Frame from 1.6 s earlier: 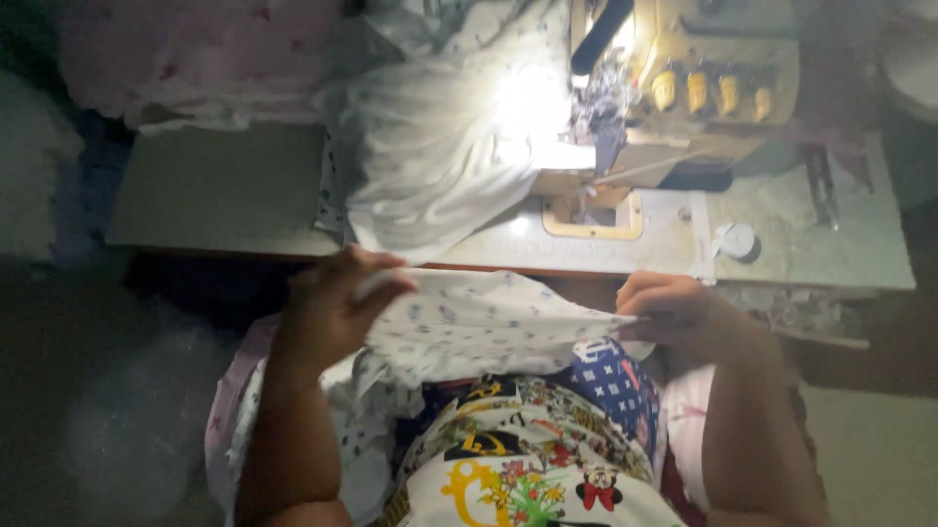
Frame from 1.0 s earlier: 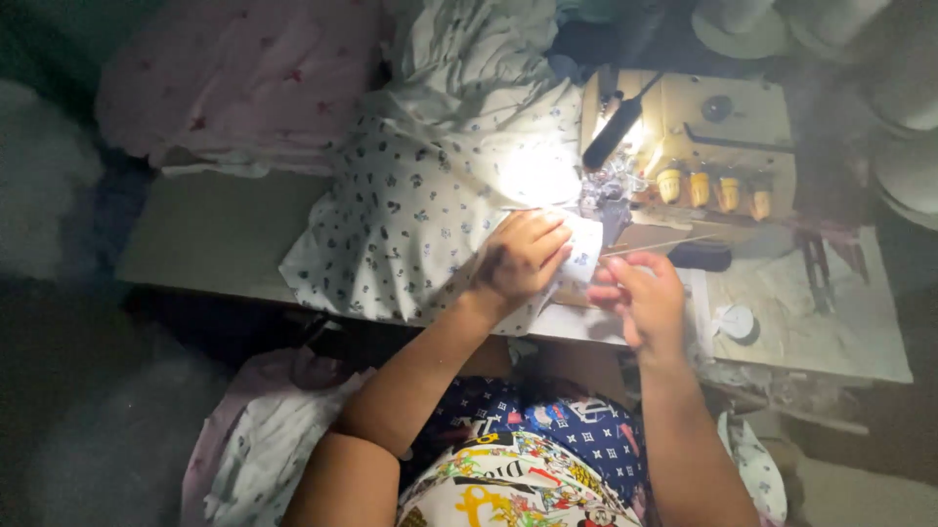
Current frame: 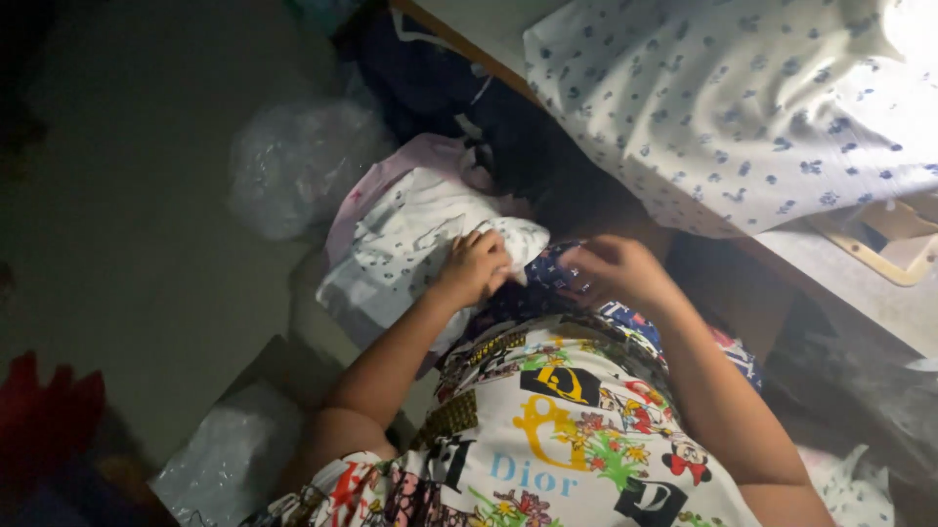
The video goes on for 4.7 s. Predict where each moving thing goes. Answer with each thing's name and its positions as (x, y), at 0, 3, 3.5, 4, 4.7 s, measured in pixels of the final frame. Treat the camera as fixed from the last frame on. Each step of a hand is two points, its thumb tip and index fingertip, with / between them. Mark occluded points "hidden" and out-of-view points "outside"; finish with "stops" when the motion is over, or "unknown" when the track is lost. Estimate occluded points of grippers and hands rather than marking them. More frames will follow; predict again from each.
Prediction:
white fabric piece with blue floral print: (454, 234) (720, 178) (639, 309) stops
white fabric piece with blue floral print: (381, 278) (381, 278) (381, 278) (430, 233) (429, 248)
left hand: (505, 274)/(504, 268) (570, 128)/(568, 133) (501, 178)/(509, 175) (423, 190)/(412, 183) (429, 245)/(421, 201)

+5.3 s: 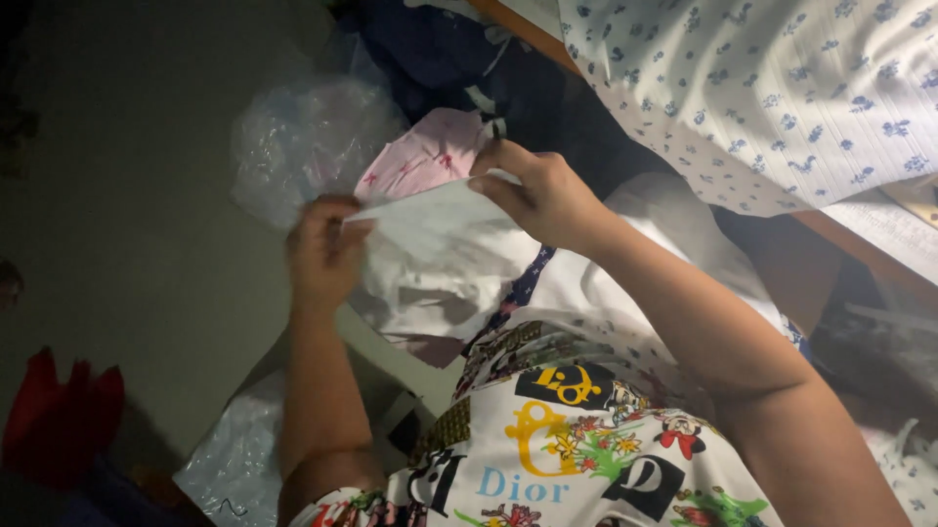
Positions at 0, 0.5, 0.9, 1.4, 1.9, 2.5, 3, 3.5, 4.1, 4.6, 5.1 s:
white fabric piece with blue floral print: (762, 95) (762, 95) (762, 95) (762, 95) (762, 95) (847, 42) (831, 13) (842, 11) (863, 9) (913, 40) outside
white fabric piece with blue floral print: (440, 249) (555, 127) outside outside outside outside outside outside outside outside outside
left hand: (376, 220)/(365, 214) (357, 117)/(338, 83) outside outside outside outside outside outside outside outside outside
right hand: (478, 184)/(472, 173) (897, 102)/(888, 99) outside outside outside outside outside outside outside (935, 231)/outside outside

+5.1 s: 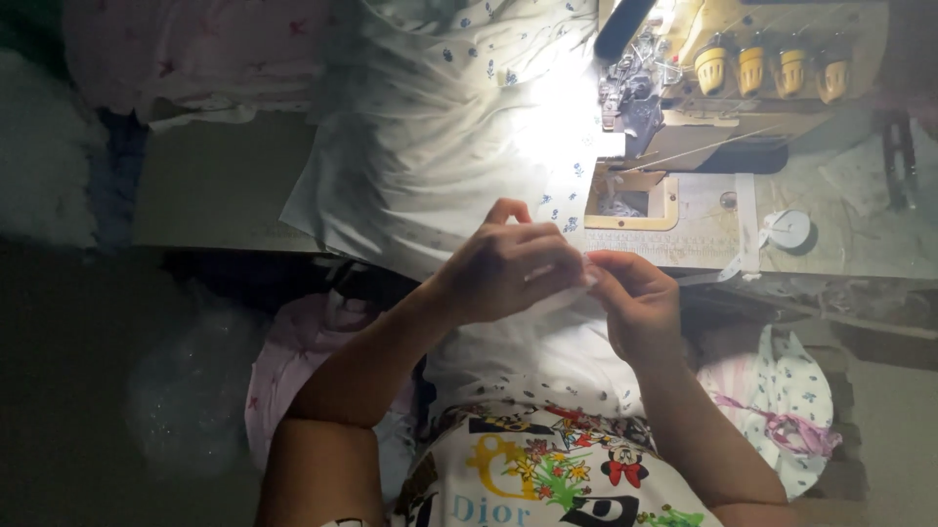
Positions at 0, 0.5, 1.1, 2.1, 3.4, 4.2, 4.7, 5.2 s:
white fabric piece with blue floral print: (462, 190) (453, 174) (446, 148) (433, 147) hidden hidden hidden hidden
white fabric piece with blue floral print: (528, 366) (528, 366) (528, 366) (528, 366) (465, 214) (403, 184) (379, 236) (379, 236)
white fabric piece with blue floral print: (447, 168) (449, 142) (446, 124) (435, 123) hidden hidden hidden hidden
white fabric piece with blue floral print: hidden hidden hidden hidden hidden (290, 465) (303, 478) (291, 489)
left hand: (581, 278)/(575, 271) (609, 208)/(603, 202) (599, 91)/(594, 85) (569, 90)/(576, 89) (399, 117)/(426, 94) (533, 221)/(532, 195) (313, 468)/(309, 457) (270, 506)/(245, 498)
right hand: (587, 267)/(589, 256) (568, 252)/(582, 241) (609, 204)/(618, 195) (639, 280)/(646, 282) (619, 162)/(648, 149) unknown

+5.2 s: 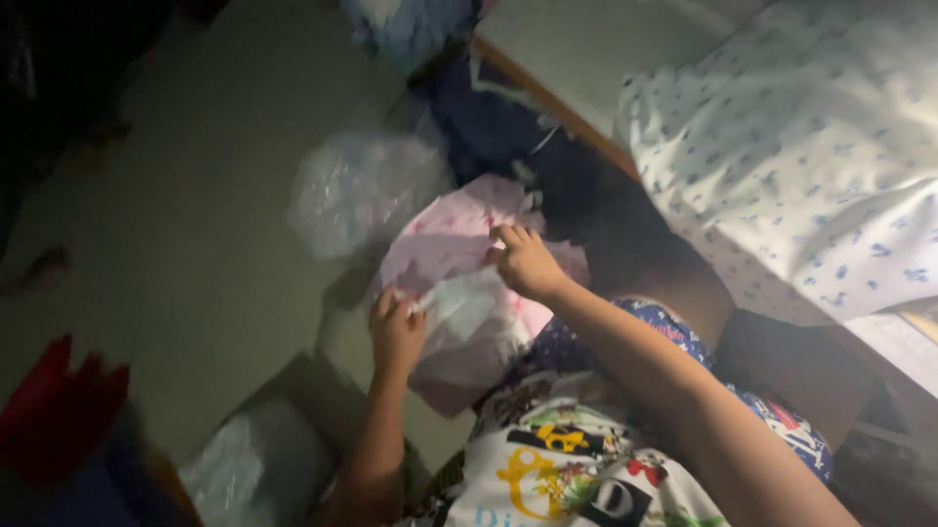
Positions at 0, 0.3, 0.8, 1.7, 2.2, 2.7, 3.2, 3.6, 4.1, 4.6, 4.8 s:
white fabric piece with blue floral print: (791, 183) (791, 183) (791, 183) (834, 179) (857, 172) (829, 170) (844, 161) (870, 147) (882, 198) (935, 187) outside
white fabric piece with blue floral print: (466, 315) (506, 303) outside outside outside outside outside outside outside outside outside
left hand: (416, 315)/(408, 293) (432, 257)/(425, 243) outside outside outside outside outside outside outside/(936, 276) outside outside
right hand: (497, 268)/(492, 267) (621, 328)/(620, 301) outside outside outside outside outside outside outside outside outside

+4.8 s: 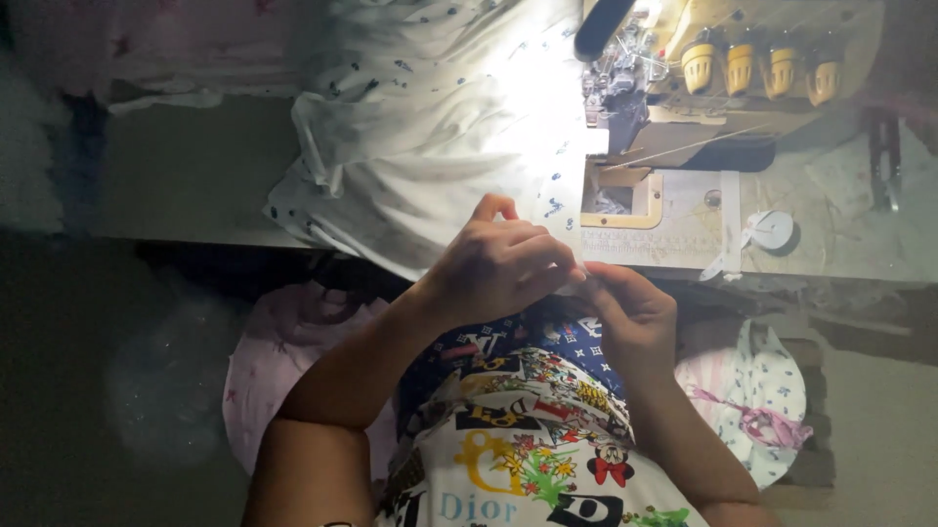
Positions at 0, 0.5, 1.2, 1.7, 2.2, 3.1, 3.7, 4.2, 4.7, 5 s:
white fabric piece with blue floral print: (432, 190) (416, 172) (403, 149) (421, 104) (368, 133) (347, 111) (340, 120) (377, 178) (275, 205) (294, 208)
white fabric piece with blue floral print: (440, 161) (423, 148) (405, 118) (420, 82) (471, 52) (374, 84) (358, 91) (395, 159) (308, 160) (330, 164)
red thread snips: (884, 158) (884, 158) (884, 158) (884, 158) (913, 147) (478, 155) (543, 75) (429, 67) hidden hidden
left hand: (574, 267)/(565, 262) (598, 169)/(591, 166) (580, 67)/(572, 57) outside (470, 43)/(452, 3) (465, 145)/(491, 136) (534, 82)/(527, 61) (451, 98)/(454, 34) (536, 139)/(522, 135) (531, 118)/(521, 110)
right hand: (584, 282)/(581, 266) (564, 229)/(582, 221) (592, 182)/(617, 176) (620, 136)/(632, 147) (895, 160)/(936, 152) (524, 199)/(540, 152) (437, 163)/(426, 133) (527, 130)/(535, 133) (399, 231)/(397, 225) (429, 246)/(419, 232)

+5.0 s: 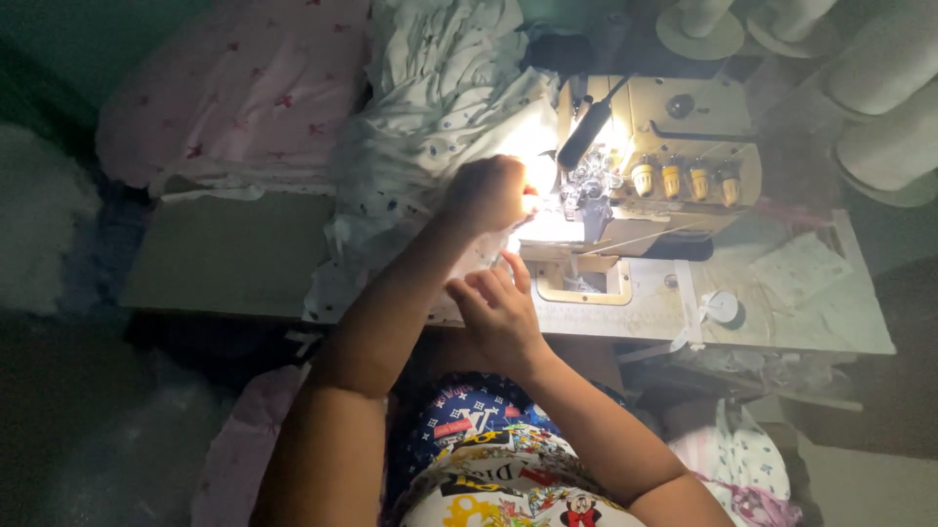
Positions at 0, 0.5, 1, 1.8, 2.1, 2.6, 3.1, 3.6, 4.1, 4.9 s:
white fabric piece with blue floral print: (388, 249) (520, 393) (537, 509) hidden hidden hidden hidden hidden hidden hidden
white fabric piece with blue floral print: (403, 227) (526, 374) (559, 496) hidden hidden hidden hidden hidden hidden hidden
red thread snips: hidden hidden (623, 515) (577, 451) (600, 450) hidden hidden hidden hidden hidden
chain of sewn white floral garments: (447, 88) (450, 206) (464, 238) (457, 232) (454, 208) (445, 214) (461, 208) (453, 206) (457, 211) (437, 233)
left hand: (535, 208)/(527, 203) (471, 357)/(486, 330) (588, 419)/(585, 415) outside (551, 358)/(556, 354) (520, 385)/(527, 387) (532, 369)/(545, 365) (563, 427)/(545, 436) (526, 396)/(536, 400) outside
right hand: (460, 298)/(453, 287) (612, 397)/(615, 385) (621, 507)/(614, 473) (595, 422)/(592, 397) (621, 441)/(623, 409) (674, 389)/(671, 373) (606, 433)/(616, 428) (647, 366)/(664, 381) (583, 456)/(588, 446) (553, 408)/(560, 403)

